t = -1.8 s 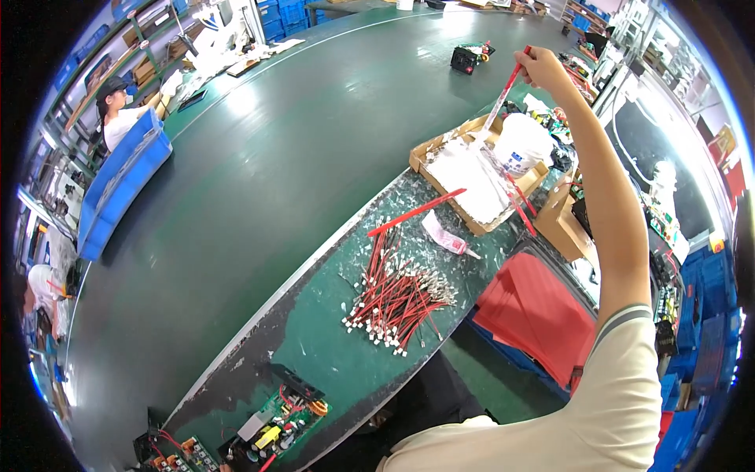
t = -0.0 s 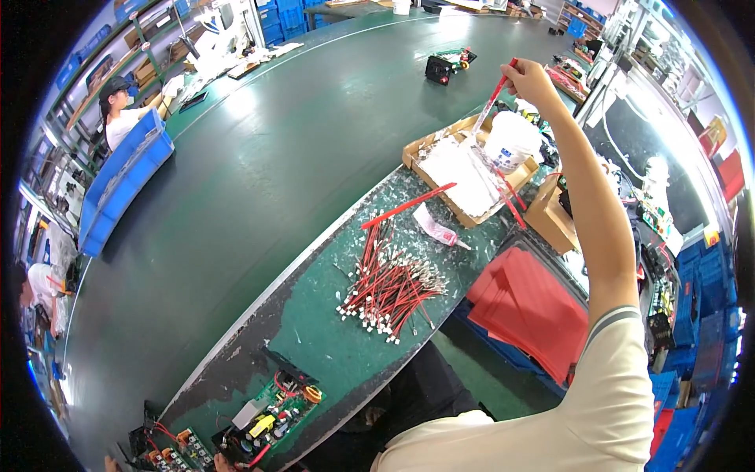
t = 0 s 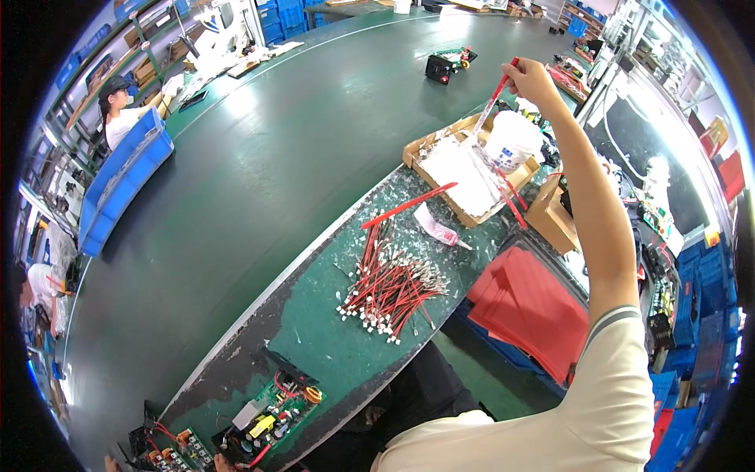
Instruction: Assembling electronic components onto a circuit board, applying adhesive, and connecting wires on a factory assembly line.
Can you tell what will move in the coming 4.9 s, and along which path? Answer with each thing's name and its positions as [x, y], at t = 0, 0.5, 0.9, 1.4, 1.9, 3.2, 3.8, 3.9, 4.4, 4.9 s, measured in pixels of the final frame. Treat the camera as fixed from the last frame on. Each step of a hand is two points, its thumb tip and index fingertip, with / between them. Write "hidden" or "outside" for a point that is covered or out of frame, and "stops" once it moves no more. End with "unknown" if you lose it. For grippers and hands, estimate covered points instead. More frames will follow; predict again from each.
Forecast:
red brush with paste-coated handle: [491, 103] [492, 112] [488, 111] [488, 102] [486, 113] [486, 124] [469, 123] stops
long red-handled brush: [418, 202] [418, 202] [418, 202] [418, 202] [418, 202] [418, 202] [420, 201] [418, 188] [528, 225] [510, 245]
left hand: [232, 459]/[216, 454] outside/[222, 459] outside/[220, 467] outside/[219, 460] outside outside [227, 458]/[212, 454] [227, 457]/[212, 453] [220, 455]/[210, 452] [218, 455]/[205, 453]
right hand: [502, 62]/[508, 74] [500, 72]/[505, 85] [492, 72]/[499, 85] [492, 58]/[498, 72] [486, 75]/[493, 85] [482, 86]/[488, 91] [407, 217]/[406, 213] [413, 199]/[410, 190] [525, 224]/[526, 216] [508, 250]/[512, 235]

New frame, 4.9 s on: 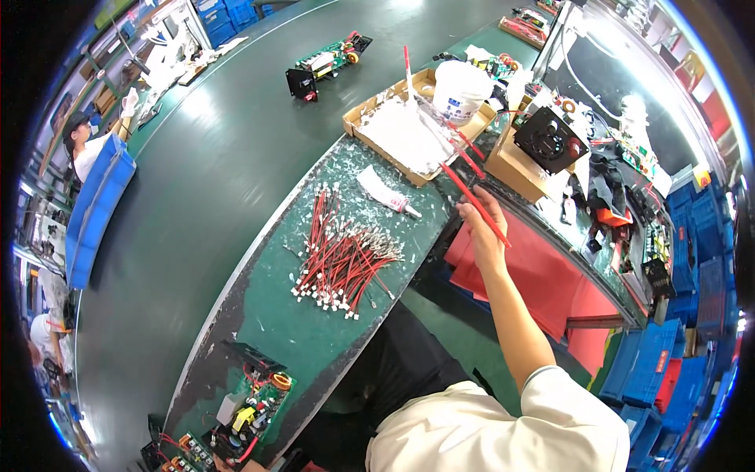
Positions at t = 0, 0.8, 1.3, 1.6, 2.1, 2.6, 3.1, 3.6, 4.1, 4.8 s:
long red-handled brush: [470, 198] [454, 196] [463, 192] [469, 196] [486, 193] [485, 194] [492, 189] [464, 173] [467, 178] [476, 190]
left hand: [222, 455]/[211, 455] [222, 453]/[211, 457] [222, 453]/[209, 455] [209, 470]/[195, 471] [342, 347]/[338, 341] [407, 328]/[401, 319] [380, 147]/[366, 131] [337, 107]/[329, 113] [338, 122]/[329, 124] [346, 142]/[323, 129]
right hand: [470, 204]/[473, 188] [449, 207]/[457, 182] [462, 201]/[462, 183] [467, 206]/[463, 192] [492, 202]/[486, 192] [492, 199]/[484, 191] [503, 200]/[493, 188] [478, 190]/[468, 179] [478, 191]/[469, 180] [485, 205]/[479, 192]

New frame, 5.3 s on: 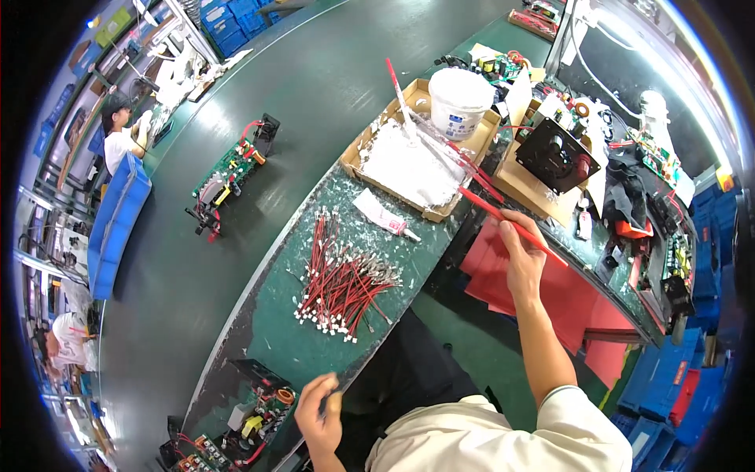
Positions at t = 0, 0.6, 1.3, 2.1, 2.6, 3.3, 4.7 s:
long red-handled brush: [504, 219] [476, 234] [476, 213] [479, 216] [472, 201] [482, 224] [476, 220]
left hand: [336, 392]/[334, 380] [390, 381]/[390, 369] [403, 386]/[401, 373] [402, 388]/[400, 376] [401, 389]/[399, 376] [405, 388]/[405, 376] [407, 387]/[405, 375]
right hand: [505, 225]/[503, 212] [472, 240]/[472, 227] [477, 215]/[473, 205] [488, 217]/[481, 207] [480, 206]/[473, 194] [494, 229]/[484, 218] [477, 221]/[475, 213]

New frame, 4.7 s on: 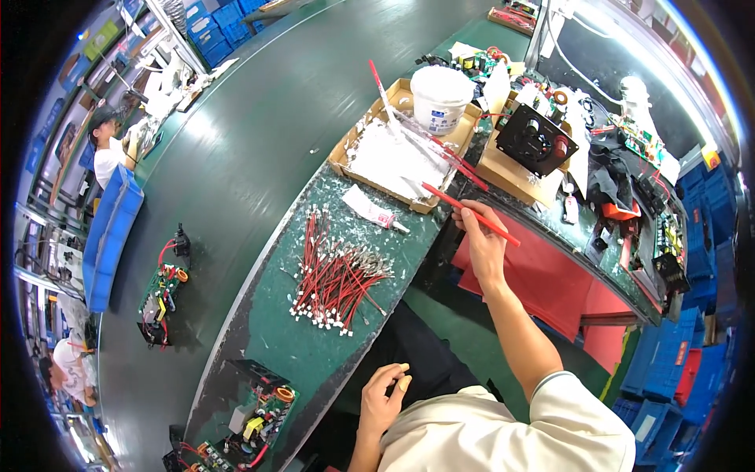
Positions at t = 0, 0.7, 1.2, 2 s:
long red-handled brush: [464, 209] [470, 194] [472, 198] [463, 211]

